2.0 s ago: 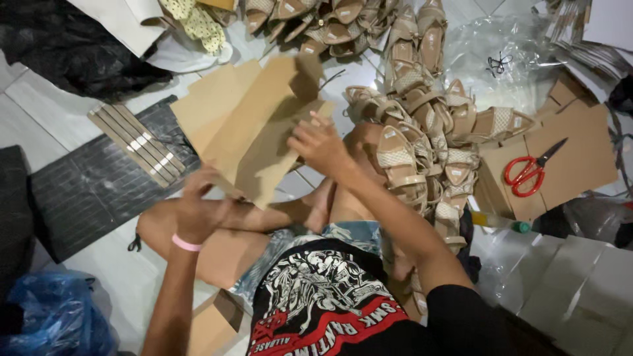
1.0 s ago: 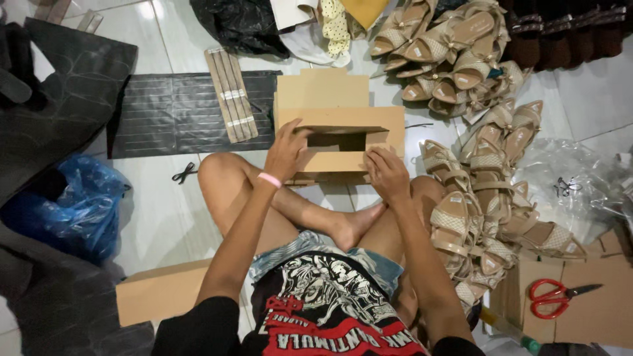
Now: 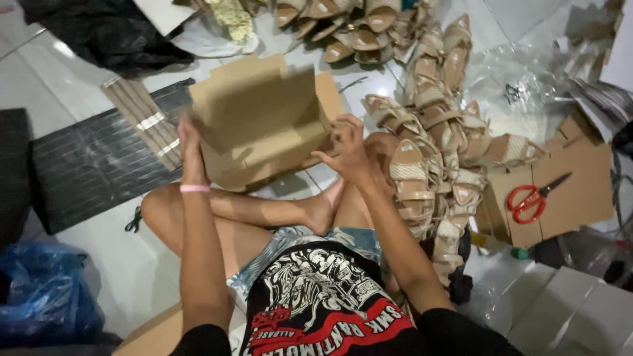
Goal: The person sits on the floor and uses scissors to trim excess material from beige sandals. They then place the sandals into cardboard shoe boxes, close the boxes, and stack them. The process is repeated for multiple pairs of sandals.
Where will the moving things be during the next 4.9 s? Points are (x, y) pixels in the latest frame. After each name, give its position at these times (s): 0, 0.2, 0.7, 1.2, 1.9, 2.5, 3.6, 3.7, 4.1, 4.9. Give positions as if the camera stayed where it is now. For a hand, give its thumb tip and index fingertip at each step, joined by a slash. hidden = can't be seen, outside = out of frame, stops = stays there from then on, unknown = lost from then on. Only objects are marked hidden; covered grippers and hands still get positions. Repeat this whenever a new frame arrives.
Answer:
brown cardboard shoe box: (262, 129) (272, 129) stops
beige woven sandal: (410, 176) (410, 176) (410, 180) (383, 182) (253, 172) (228, 185) (237, 155) (233, 156) (233, 152) (273, 155)
beige woven sandal: (416, 213) (416, 213) (404, 226) (410, 218) (310, 189) (316, 188) (309, 173) (308, 175) (310, 173) (342, 146)
left hand: (189, 115)/(193, 106) (218, 105)/(220, 116) (235, 200)/(236, 202) (370, 212)/(360, 175) (279, 167)/(284, 146) (279, 168)/(259, 127) (236, 152)/(208, 137) (235, 153)/(202, 142) (226, 158)/(200, 147) (230, 159)/(235, 143)
right hand: (319, 146)/(327, 128) (325, 162)/(313, 138) (399, 220)/(418, 209) (398, 219)/(416, 201) (376, 186)/(365, 168) (378, 179)/(372, 165) (357, 172)/(360, 185) (358, 170)/(361, 183) (358, 159)/(350, 179) (379, 147)/(370, 127)

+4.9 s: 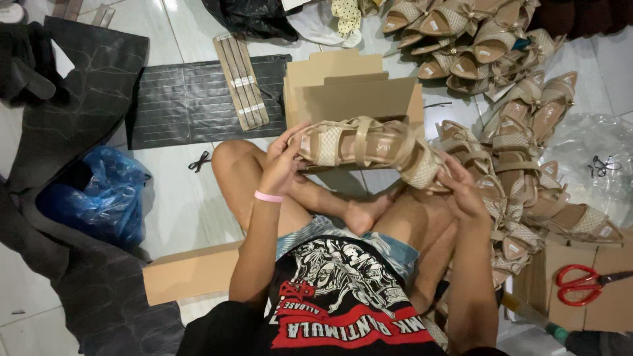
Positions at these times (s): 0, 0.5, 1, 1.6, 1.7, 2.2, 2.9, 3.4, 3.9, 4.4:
beige woven sandal: (410, 158) (450, 164) (425, 167) (420, 169) (419, 168) (418, 163) (412, 162) (385, 165) (375, 174) (368, 175)
left hand: (300, 137)/(308, 124) (297, 129)/(308, 120) (318, 150)/(327, 132) (330, 158)/(335, 144) (333, 158)/(338, 148) (335, 155)/(332, 154) (348, 149)/(350, 133) (346, 147)/(346, 128) (342, 165)/(347, 164) (342, 196)/(347, 170)
right hand: (439, 173)/(437, 151) (476, 193)/(482, 170) (457, 194)/(458, 171) (451, 198)/(452, 175) (447, 195)/(451, 174) (444, 190)/(450, 169) (440, 188)/(444, 168) (424, 187)/(422, 168) (409, 176)/(403, 158) (397, 178)/(404, 169)

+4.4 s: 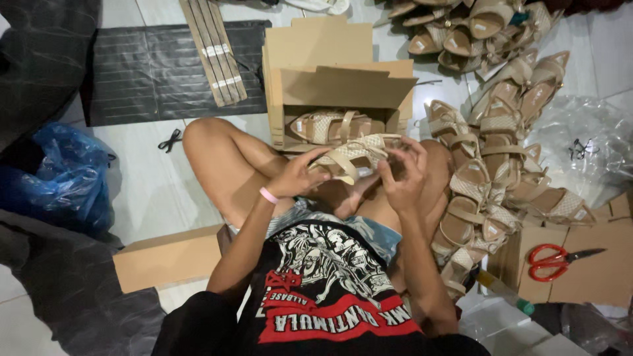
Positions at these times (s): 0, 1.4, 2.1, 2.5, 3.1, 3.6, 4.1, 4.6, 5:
beige woven sandal: (354, 156) (328, 178) (324, 179) (326, 188) (324, 183) (326, 185) stops
left hand: (326, 178)/(332, 151) (305, 205)/(304, 184) (310, 211)/(303, 187) (303, 191)/(304, 177) (311, 189)/(310, 183) (313, 192)/(311, 187) (317, 192)/(312, 187) (313, 196)/(314, 191) (313, 186)/(310, 175)
right hand: (384, 161)/(391, 151) (340, 175)/(345, 173) (352, 169)/(347, 157) (345, 177)/(341, 175) (339, 181)/(343, 170) (338, 178)/(343, 179) (324, 187)/(327, 178) (327, 185)/(329, 178) (342, 183)/(343, 176)

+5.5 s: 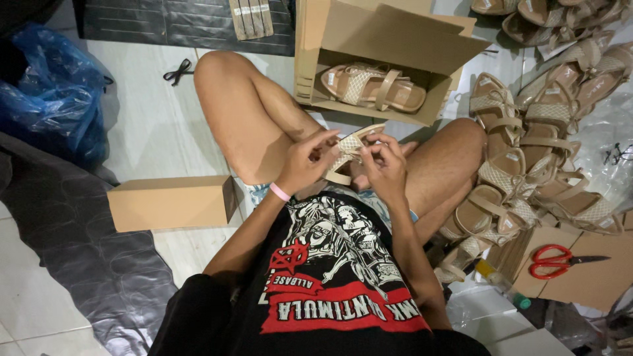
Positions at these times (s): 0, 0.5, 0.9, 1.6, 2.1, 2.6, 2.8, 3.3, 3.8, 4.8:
beige woven sandal: (345, 153) (346, 151) (343, 154) (341, 152) (339, 148) (333, 148) (331, 148) (329, 148) stops
left hand: (336, 150)/(337, 132) (343, 158)/(345, 149) (332, 152)/(334, 134) (341, 156)/(341, 129) (341, 143)/(341, 125) (328, 137)/(328, 128) (327, 137)/(325, 131) (330, 156)/(323, 128) (324, 149)/(318, 128) (323, 152)/(318, 130)
right hand: (362, 151)/(364, 154) (364, 147)/(363, 149) (365, 152)/(368, 151) (358, 146)/(366, 156) (350, 146)/(359, 148) (345, 156)/(352, 147) (339, 154)/(345, 144) (338, 152)/(341, 152) (343, 150)/(350, 145) (347, 142)/(348, 143)

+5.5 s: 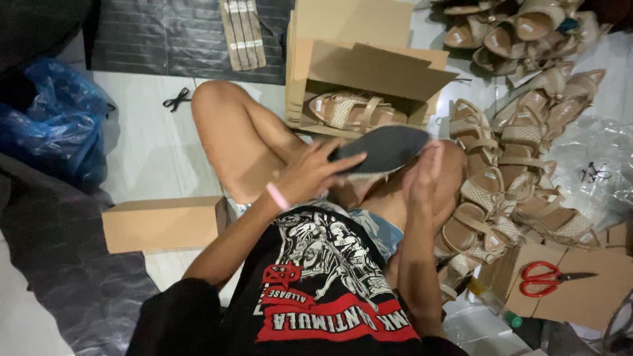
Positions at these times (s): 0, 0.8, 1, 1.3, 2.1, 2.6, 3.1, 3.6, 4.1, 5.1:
brown cardboard shoe box: (368, 94) (368, 94) (368, 94) (368, 94) (373, 81) (371, 87) (373, 83) (367, 78) (368, 91) (373, 88)
beige woven sandal: (381, 150) (379, 114) (366, 114) (365, 114) (363, 87) (363, 87) (363, 87) (363, 87) (363, 87) hidden
left hand: (338, 178)/(361, 154) (334, 125)/(354, 103) (326, 121)/(338, 98) (324, 124)/(326, 105) (308, 96)/(318, 60) (310, 97)/(316, 84) (321, 114)/(319, 89) (330, 101)/(320, 52) (329, 99)/(309, 44) (335, 116)/(351, 99)
right hand: (427, 149)/(425, 144) (397, 129)/(413, 113) (387, 128)/(401, 113) (393, 126)/(402, 112) (408, 125)/(405, 100) (404, 134)/(404, 104) (390, 134)/(399, 100) (378, 77)/(405, 38) (363, 92)/(360, 57) (388, 131)/(377, 108)

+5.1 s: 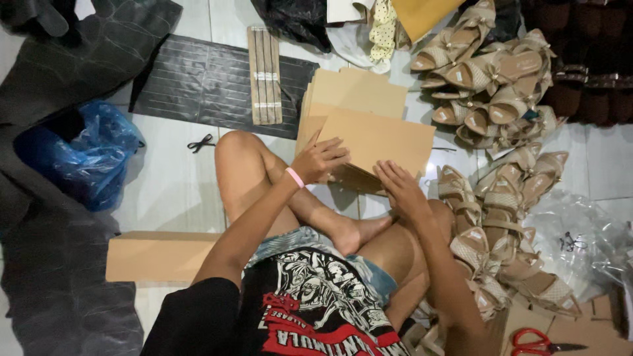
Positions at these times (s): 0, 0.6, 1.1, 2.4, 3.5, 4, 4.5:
brown cardboard shoe box: (372, 148) (372, 150) (372, 153) (370, 153) (370, 150) (378, 145) (203, 143)
left hand: (338, 169)/(352, 156) (334, 163)/(345, 156) (330, 162)/(341, 155) (335, 152)/(334, 131) (331, 164)/(344, 152) (320, 167)/(321, 158) (220, 155)/(190, 153)
right hand: (384, 187)/(375, 166) (385, 188)/(373, 172) (379, 190)/(373, 173) (378, 191)/(395, 167) (376, 180)/(373, 168) (377, 177)/(384, 141) (245, 194)/(234, 137)

